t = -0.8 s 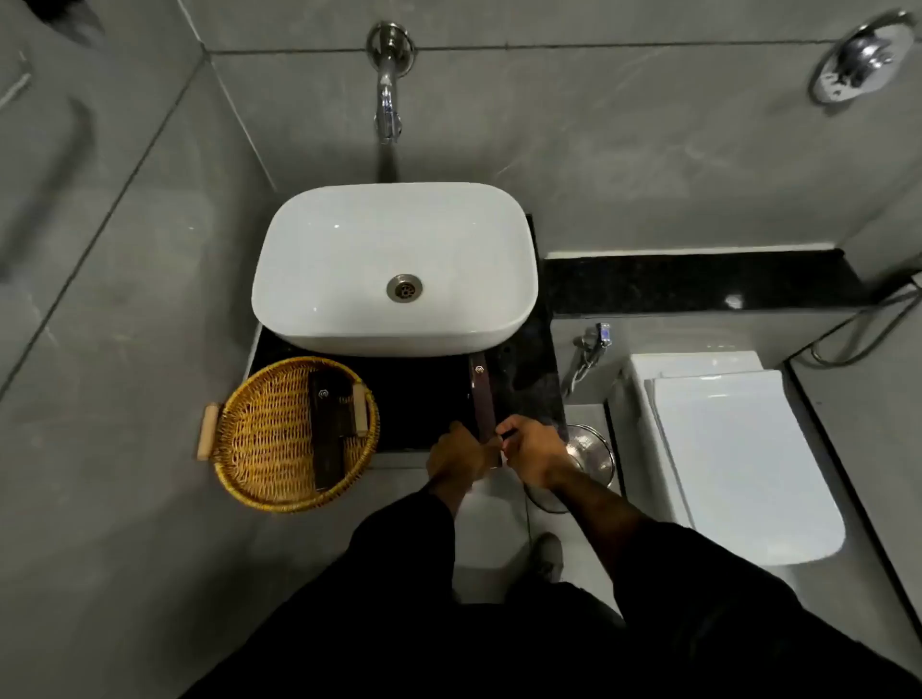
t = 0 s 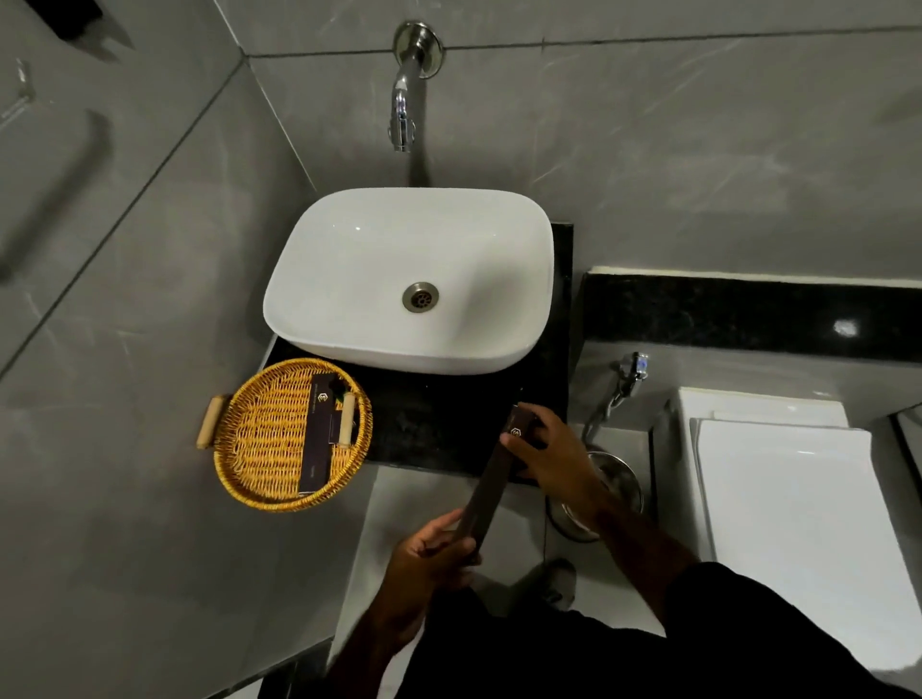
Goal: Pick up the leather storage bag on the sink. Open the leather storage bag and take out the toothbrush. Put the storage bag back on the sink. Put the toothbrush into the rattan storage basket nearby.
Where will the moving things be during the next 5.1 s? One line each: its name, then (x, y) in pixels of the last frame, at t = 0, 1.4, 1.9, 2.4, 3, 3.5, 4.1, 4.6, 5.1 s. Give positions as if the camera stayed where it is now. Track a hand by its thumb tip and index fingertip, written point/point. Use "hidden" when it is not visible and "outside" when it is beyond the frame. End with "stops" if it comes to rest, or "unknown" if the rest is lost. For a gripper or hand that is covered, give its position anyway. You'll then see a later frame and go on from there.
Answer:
long dark brown storage case: (494, 483) (493, 472) (521, 405) (535, 377) (583, 439) (722, 501) (628, 467) hidden hidden
white toothbrush: hidden hidden hidden hidden (499, 470) (496, 527) (512, 566) (417, 458) (311, 460)
small toothpaste tube: hidden hidden hidden hidden hidden hidden hidden (377, 457) (246, 493)
left hand: (473, 546)/(466, 513) (444, 373)/(470, 382) (463, 396)/(476, 404) (476, 388)/(481, 401) (571, 399)/(575, 422) (555, 433)/(576, 453) (509, 441)/(529, 461) (366, 386)/(406, 395) (261, 449)/(277, 445)
right hand: (503, 439)/(516, 406) (494, 512)/(497, 478) (535, 398)/(581, 376) (524, 345)/(577, 295) (547, 509)/(546, 483) (643, 512)/(659, 509) (553, 492)/(550, 509) (402, 438)/(381, 472) (311, 450)/(291, 455)

